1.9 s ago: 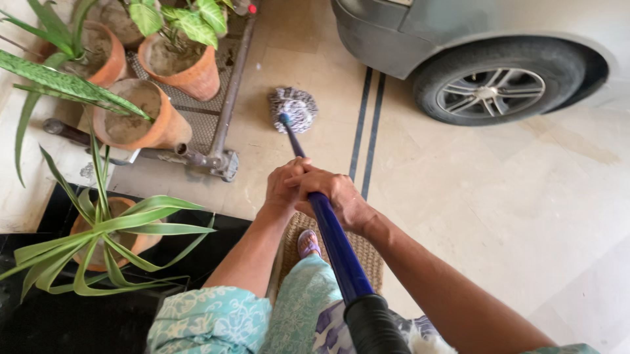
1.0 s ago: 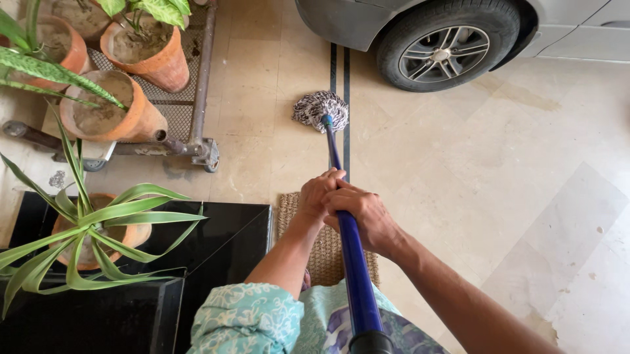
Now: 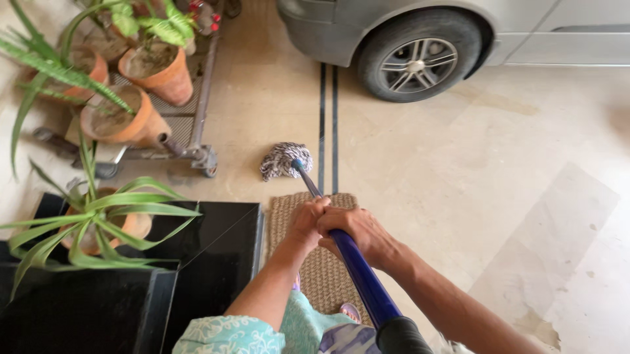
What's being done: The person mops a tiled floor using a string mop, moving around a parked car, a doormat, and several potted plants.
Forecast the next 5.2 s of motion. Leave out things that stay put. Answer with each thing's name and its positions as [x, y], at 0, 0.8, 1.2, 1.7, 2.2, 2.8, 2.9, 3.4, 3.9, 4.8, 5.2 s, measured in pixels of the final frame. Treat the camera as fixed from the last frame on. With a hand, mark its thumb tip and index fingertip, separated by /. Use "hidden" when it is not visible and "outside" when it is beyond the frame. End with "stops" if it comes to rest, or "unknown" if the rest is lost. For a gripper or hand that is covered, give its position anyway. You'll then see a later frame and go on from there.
string mop with blue handle: [315, 192] [381, 159] [368, 86] [375, 51] [423, 96] [521, 179] [529, 182] [588, 141] outside [538, 191] outside
left hand: [330, 214]/[326, 209] [381, 176]/[382, 174] [361, 103]/[369, 108] [366, 77]/[364, 73] [409, 124]/[401, 119] [500, 206]/[490, 197] [500, 203]/[493, 195] [571, 163]/[569, 160] [618, 157]/[620, 153] [523, 210]/[507, 197] [618, 226]/[605, 216]
right hand: [322, 247]/[323, 234] [379, 190]/[378, 194] [358, 104]/[365, 102] [361, 67]/[363, 63] [435, 130]/[433, 120] [586, 221]/[585, 217] [600, 220]/[596, 216] outside outside [628, 227]/[623, 224] outside

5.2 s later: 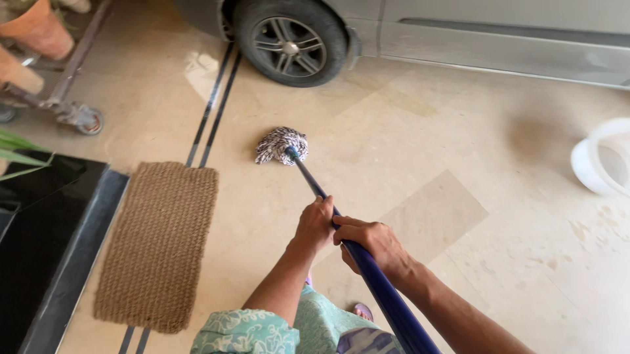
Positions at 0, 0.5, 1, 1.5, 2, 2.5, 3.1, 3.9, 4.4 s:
string mop with blue handle: [319, 193] [404, 232] [252, 267] [238, 313] outside outside outside outside outside
left hand: [339, 220]/[329, 208] [403, 253]/[401, 246] [271, 280]/[266, 274] [263, 315]/[259, 310] outside outside outside outside outside
right hand: [348, 244]/[337, 239] [411, 311]/[407, 302] [237, 347]/[234, 341] outside outside outside outside outside outside

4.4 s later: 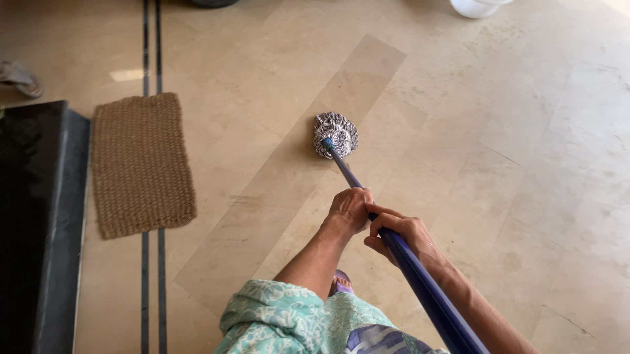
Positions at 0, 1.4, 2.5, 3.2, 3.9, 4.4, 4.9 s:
string mop with blue handle: [354, 183] [368, 235] [411, 238] [409, 262] outside outside outside
left hand: [369, 209]/[364, 206] [372, 254]/[371, 238] [443, 252]/[439, 251] [440, 291]/[437, 287] outside outside/[295, 353] outside
right hand: [367, 243]/[375, 237] [379, 313]/[382, 309] [442, 292]/[458, 278] [449, 320]/[456, 311] outside outside outside

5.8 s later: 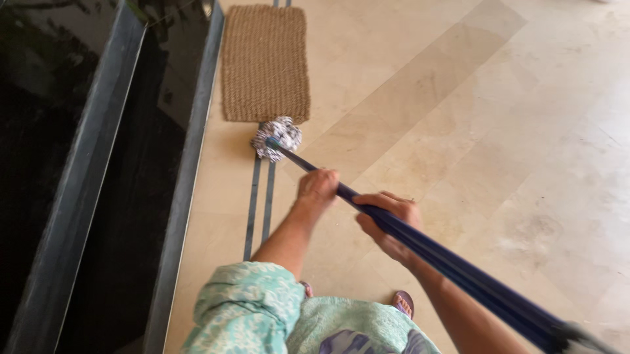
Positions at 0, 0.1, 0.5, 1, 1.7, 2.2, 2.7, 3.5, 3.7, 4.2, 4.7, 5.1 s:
string mop with blue handle: [343, 191] [303, 186] [253, 200] [245, 284] outside outside [169, 342] [161, 161] [133, 141] [171, 157] [167, 220] outside
left hand: [331, 187]/[332, 185] [295, 187]/[297, 179] [261, 206]/[255, 184] [279, 299]/[269, 286] outside outside [181, 327]/[193, 308] [177, 143]/[186, 143] [148, 144]/[129, 135] [162, 149]/[150, 146] [151, 227]/[141, 218] outside
right hand: [361, 220]/[358, 202] [316, 212]/[314, 195] [252, 237]/[251, 210] outside/[271, 329] outside outside outside [117, 164]/[95, 146] [145, 124]/[105, 100] [187, 165]/[181, 155] [186, 220]/[183, 215] [169, 339]/[167, 335]

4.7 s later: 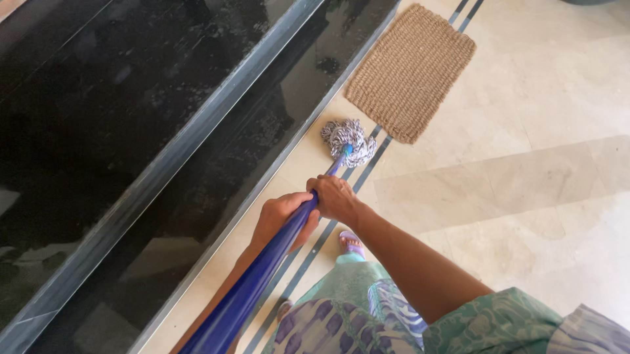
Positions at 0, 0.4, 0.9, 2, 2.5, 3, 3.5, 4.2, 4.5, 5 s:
string mop with blue handle: [311, 201] [240, 311] [306, 271] outside outside outside outside outside outside outside
left hand: [316, 211]/[310, 197] [223, 351]/[226, 326] [306, 300]/[306, 283] outside outside outside outside outside outside outside
right hand: [313, 202]/[312, 196] [255, 296]/[255, 291] [313, 261]/[309, 256] outside outside outside outside outside outside outside

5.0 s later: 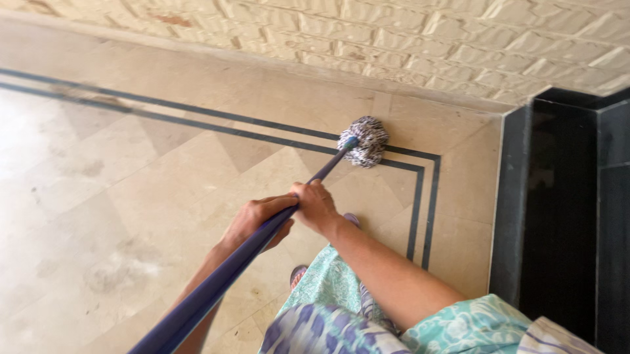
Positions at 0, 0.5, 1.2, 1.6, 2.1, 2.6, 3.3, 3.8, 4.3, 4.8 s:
string mop with blue handle: [294, 206] [291, 254] [453, 266] [347, 340] outside outside outside outside outside outside
left hand: [287, 220]/[295, 201] [293, 269]/[297, 251] [466, 319]/[470, 290] outside outside outside outside outside outside outside
right hand: [288, 200]/[291, 198] [289, 240]/[293, 240] [441, 261]/[438, 237] [340, 317]/[343, 310] outside outside outside outside outside outside

